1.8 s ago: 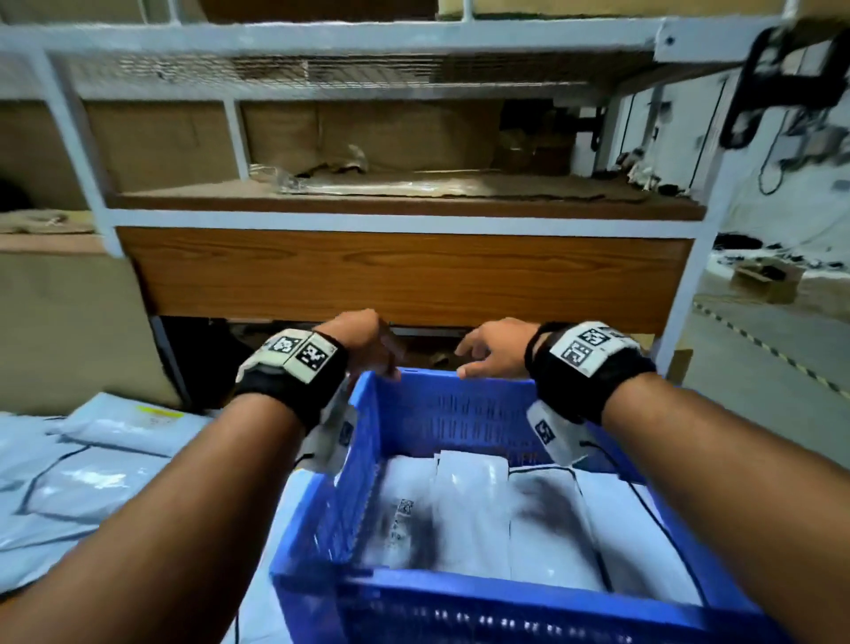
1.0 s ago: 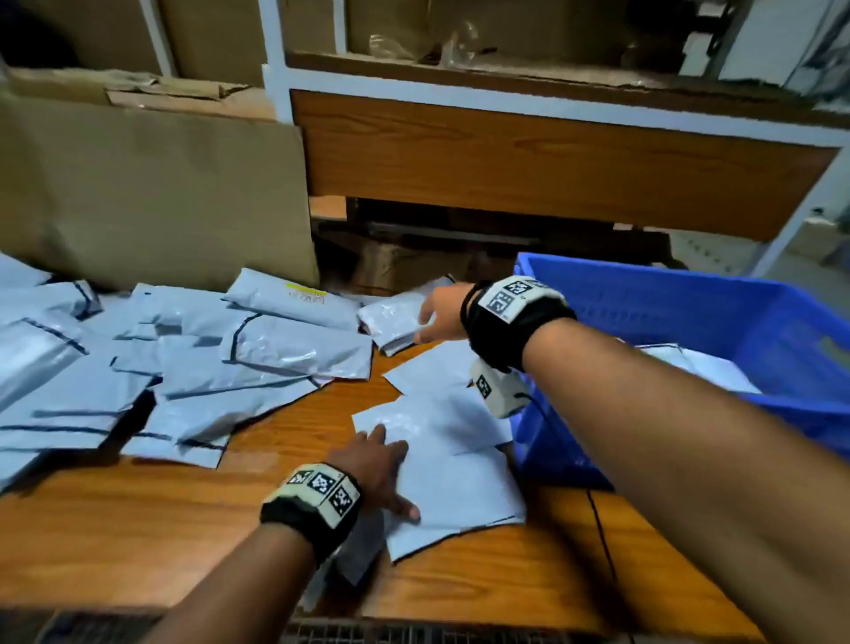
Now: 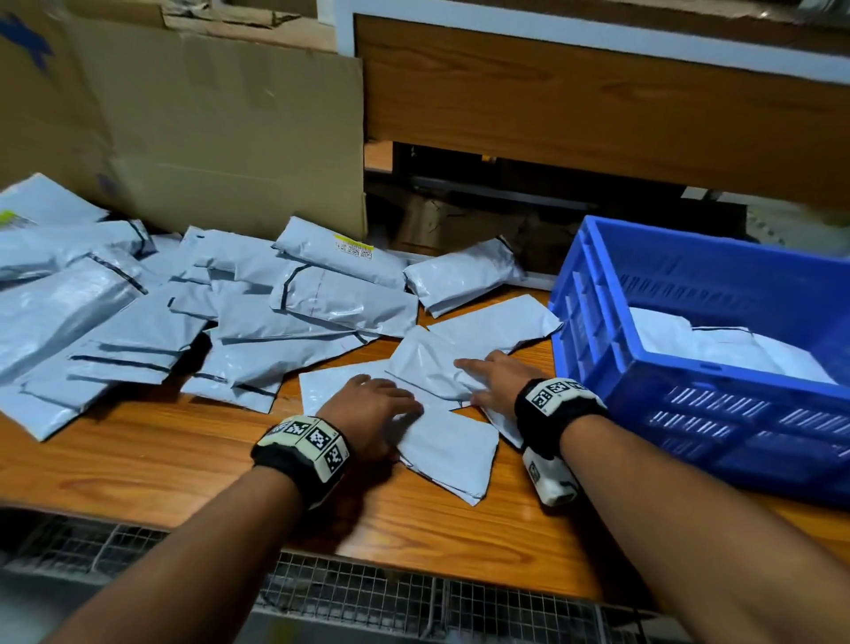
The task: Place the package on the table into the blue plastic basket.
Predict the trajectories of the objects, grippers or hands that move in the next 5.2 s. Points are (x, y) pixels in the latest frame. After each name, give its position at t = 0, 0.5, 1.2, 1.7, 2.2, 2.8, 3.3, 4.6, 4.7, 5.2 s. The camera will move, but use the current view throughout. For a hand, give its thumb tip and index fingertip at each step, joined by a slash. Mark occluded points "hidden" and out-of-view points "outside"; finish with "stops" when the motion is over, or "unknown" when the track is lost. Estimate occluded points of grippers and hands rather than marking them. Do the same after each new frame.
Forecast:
flat white mailer bundle: (438, 445) (393, 391) (400, 382) (451, 249) (713, 218) (774, 323) (756, 370) (754, 376) stops
glossy white mailer: (441, 372) (470, 381) (475, 379) (515, 242) (804, 259) (845, 333) (840, 386) (815, 419) (823, 418) (814, 410)
left hand: (407, 437)/(427, 406) (411, 413)/(362, 374) (402, 420)/(410, 372) (475, 284)/(456, 233) (775, 251)/(737, 192) (833, 328)/(800, 311) (817, 373)/(772, 360) (768, 392)/(744, 326) (769, 390)/(748, 334) (764, 378)/(733, 321)
right hand: (466, 396)/(459, 359) (462, 391)/(483, 355) (467, 433)/(465, 387) (518, 295)/(513, 264) (805, 286)/(778, 259) outside (831, 360)/(817, 353) (815, 391)/(778, 348) (810, 378)/(780, 338) (798, 372)/(774, 332)

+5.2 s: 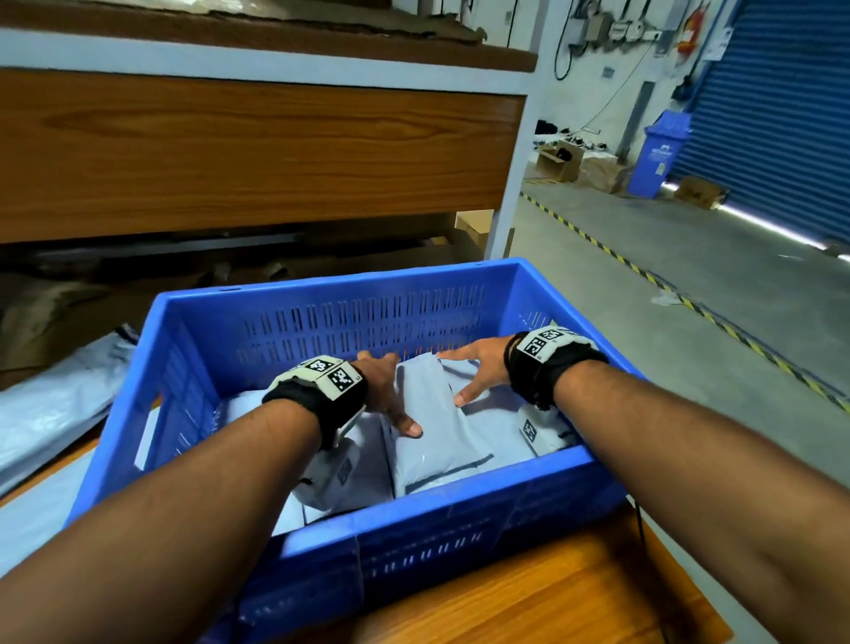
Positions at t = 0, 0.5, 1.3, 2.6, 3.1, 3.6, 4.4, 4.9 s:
flat white mailer bundle: (433, 422) (416, 420) (412, 399) stops
glossy white mailer: (499, 422) (481, 422) (476, 382) stops
plain flat white mailer: (40, 511) (40, 511) (40, 511) (10, 511) outside outside outside outside
left hand: (416, 434)/(395, 361) (405, 462)/(380, 431) (91, 228)/(77, 197) outside outside outside outside outside
right hand: (456, 404)/(442, 355) (459, 425)/(433, 365) (177, 297)/(195, 257) (78, 521)/(85, 511) outside/(23, 535) (32, 593)/(38, 577) outside/(36, 518) outside

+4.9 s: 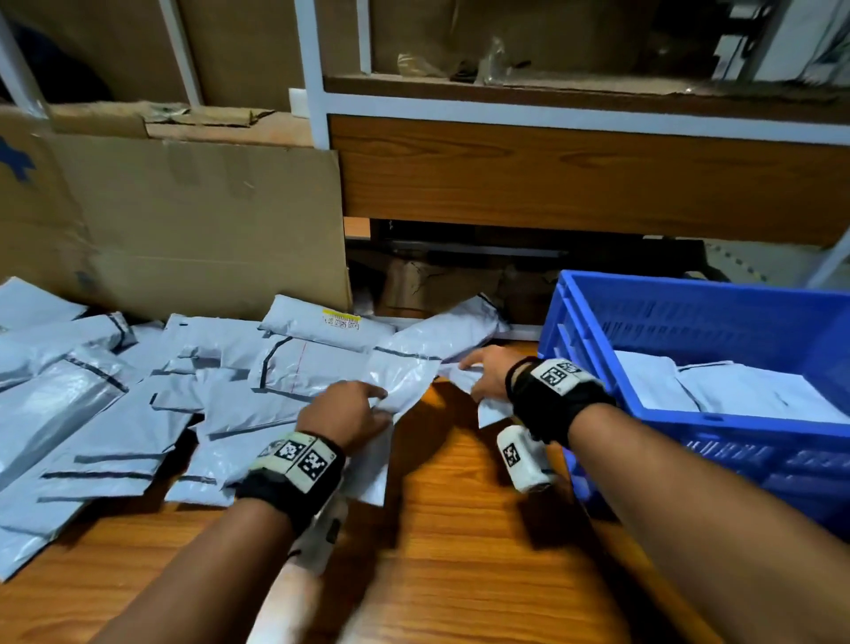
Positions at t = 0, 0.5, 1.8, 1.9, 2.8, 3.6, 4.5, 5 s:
white mailer with black stripe: (382, 412) (559, 288) (665, 384) (660, 382) (640, 392) (634, 379) stops
plain flat white mailer: (481, 390) (679, 272) (721, 393) (719, 391) (695, 394) (675, 395) stops
left hand: (390, 415)/(386, 393) (560, 296)/(533, 276) (638, 386)/(606, 371) (635, 375)/(605, 362) (629, 416)/(595, 397) (691, 434)/(657, 373) (693, 271)/(690, 266) (423, 366)/(415, 359)
right hand: (474, 395)/(463, 366) (656, 280)/(622, 249) (720, 356)/(716, 353) (745, 360)/(727, 355) (728, 412)/(685, 378) (764, 411)/(713, 367) (738, 251)/(708, 238) (515, 280)/(504, 276)

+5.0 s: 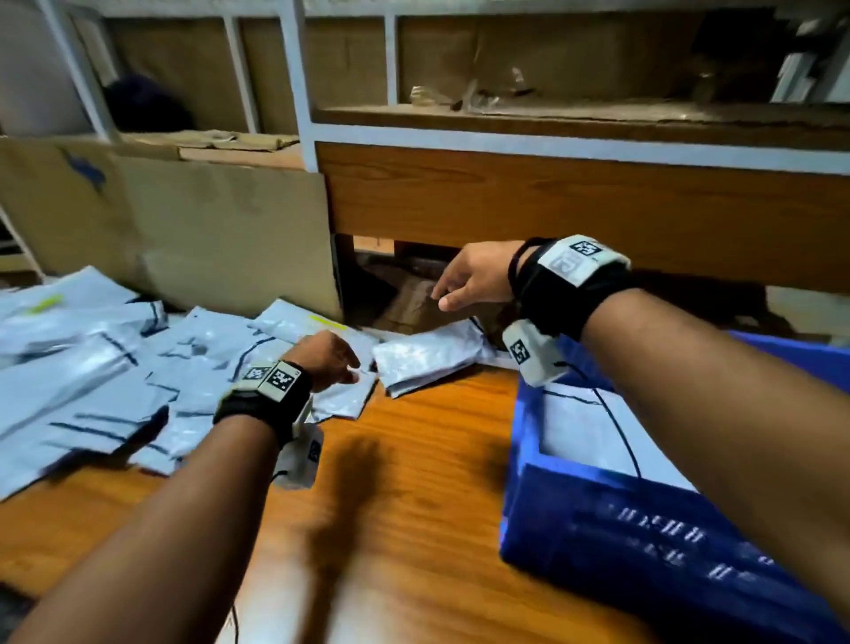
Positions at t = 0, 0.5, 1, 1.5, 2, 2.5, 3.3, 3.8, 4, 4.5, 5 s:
white mailer with curved black stripe: (299, 372) (299, 372) (308, 383) (329, 389) (328, 416) (336, 415) (417, 313) (633, 311) (694, 361) (644, 406) (610, 434)
puffy glossy white mailer: (428, 357) (428, 357) (425, 349) (423, 352) (418, 396) (430, 401) (492, 315) (748, 345) (824, 385) (733, 428) (688, 458)
left hand: (356, 379)/(355, 371) (305, 404)/(318, 372) (307, 404)/(325, 369) (319, 406)/(322, 375) (325, 431)/(321, 409) (327, 463)/(340, 398) (424, 320)/(412, 280) (679, 315)/(630, 317) (741, 369)/(685, 351) (660, 416)/(635, 397) (644, 416)/(600, 399)
right hand: (436, 303)/(436, 299) (378, 407)/(391, 376) (367, 376)/(386, 337) (395, 381)/(390, 358) (389, 431)/(402, 407) (407, 433)/(417, 385) (452, 317)/(468, 278) (707, 344)/(704, 302) (818, 393)/(790, 352) (744, 436)/(712, 398) (706, 426)/(696, 416)

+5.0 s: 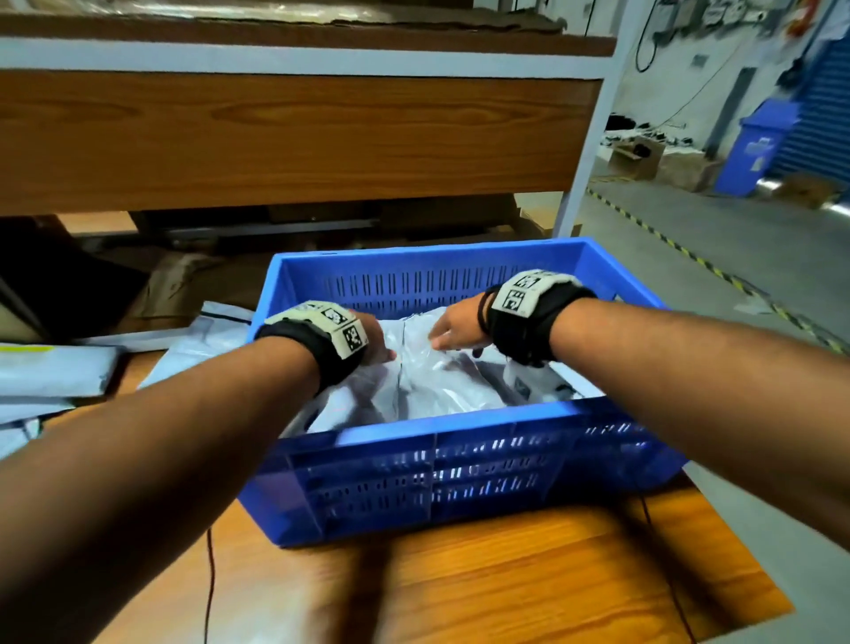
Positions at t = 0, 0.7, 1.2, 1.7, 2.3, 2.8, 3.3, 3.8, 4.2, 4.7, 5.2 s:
white mailer with curved black stripe: (372, 374) (354, 383) (350, 367) (343, 363) (343, 363) (343, 363) hidden hidden hidden hidden hidden
puffy glossy white mailer: (441, 372) (418, 377) (416, 378) (419, 375) (419, 372) (411, 370) stops
slim white mailer with black seal: (197, 345) (197, 345) (197, 345) (197, 345) (197, 345) (197, 345) (197, 345) (190, 359) (184, 375) (216, 379) (232, 387)
white mailer with yellow label: (53, 370) (53, 370) (53, 370) (53, 370) (53, 370) (53, 370) (53, 370) (53, 370) (53, 368) (131, 359) (143, 416)
left hand: (394, 348)/(359, 343) (353, 409)/(344, 372) (417, 413)/(384, 394) (419, 418)/(406, 339) (421, 420)/(417, 340) (310, 249)/(301, 234) (22, 435)/(26, 412) (5, 451)/(20, 413) outside/(22, 345) (28, 365)/(55, 352) (62, 409)/(66, 408)
right hand: (437, 341)/(437, 333) (424, 394)/(415, 332) (430, 374)/(413, 329) (487, 384)/(476, 348) (502, 371)/(488, 319) (356, 211)/(354, 187) (51, 285)/(95, 279) (101, 429)/(132, 386) (105, 441)/(131, 414) (159, 434)/(170, 388) (172, 448)/(184, 408)

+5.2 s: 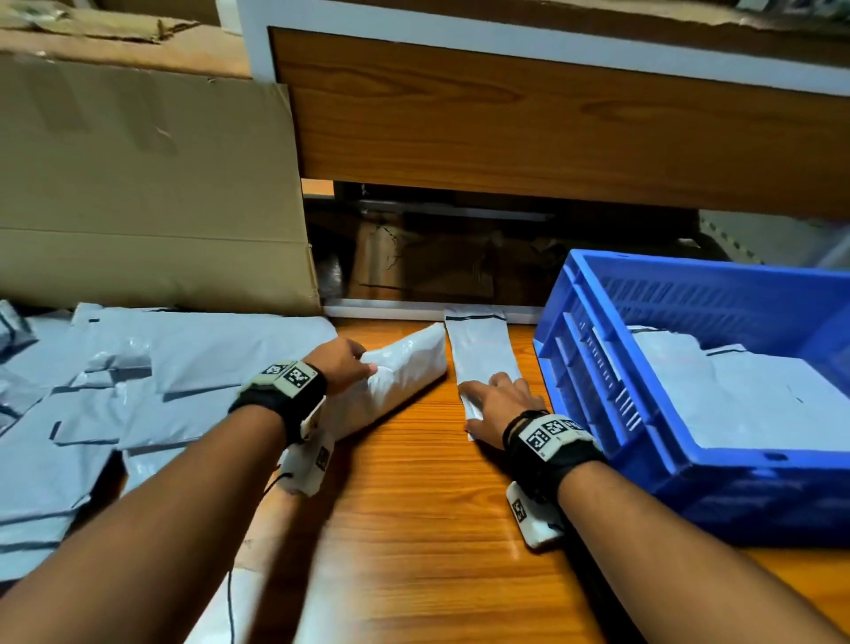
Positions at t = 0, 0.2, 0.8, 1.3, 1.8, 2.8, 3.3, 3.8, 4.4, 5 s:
slim white mailer with black seal: (483, 369) (486, 370) (479, 386) (478, 391) (508, 290) outside (816, 410) (821, 412) (809, 407) (816, 406)
white mailer with yellow label: (379, 380) (365, 379) (393, 397) (387, 390) (415, 273) (802, 362) (775, 385) (765, 391) (785, 402) (821, 406)
left hand: (373, 368)/(362, 366) (362, 344)/(359, 327) (424, 410)/(395, 374) (405, 403)/(393, 354) (439, 282)/(415, 225) outside (830, 371)/(768, 364) (793, 410)/(792, 360) outside/(770, 335) (832, 420)/(757, 334)
right hand: (464, 421)/(462, 383) (462, 416)/(470, 371) (460, 417)/(476, 385) (458, 401)/(469, 375) (486, 265)/(492, 242) outside (824, 390)/(803, 377) outside/(800, 360) (825, 406)/(791, 367) (808, 342)/(781, 336)

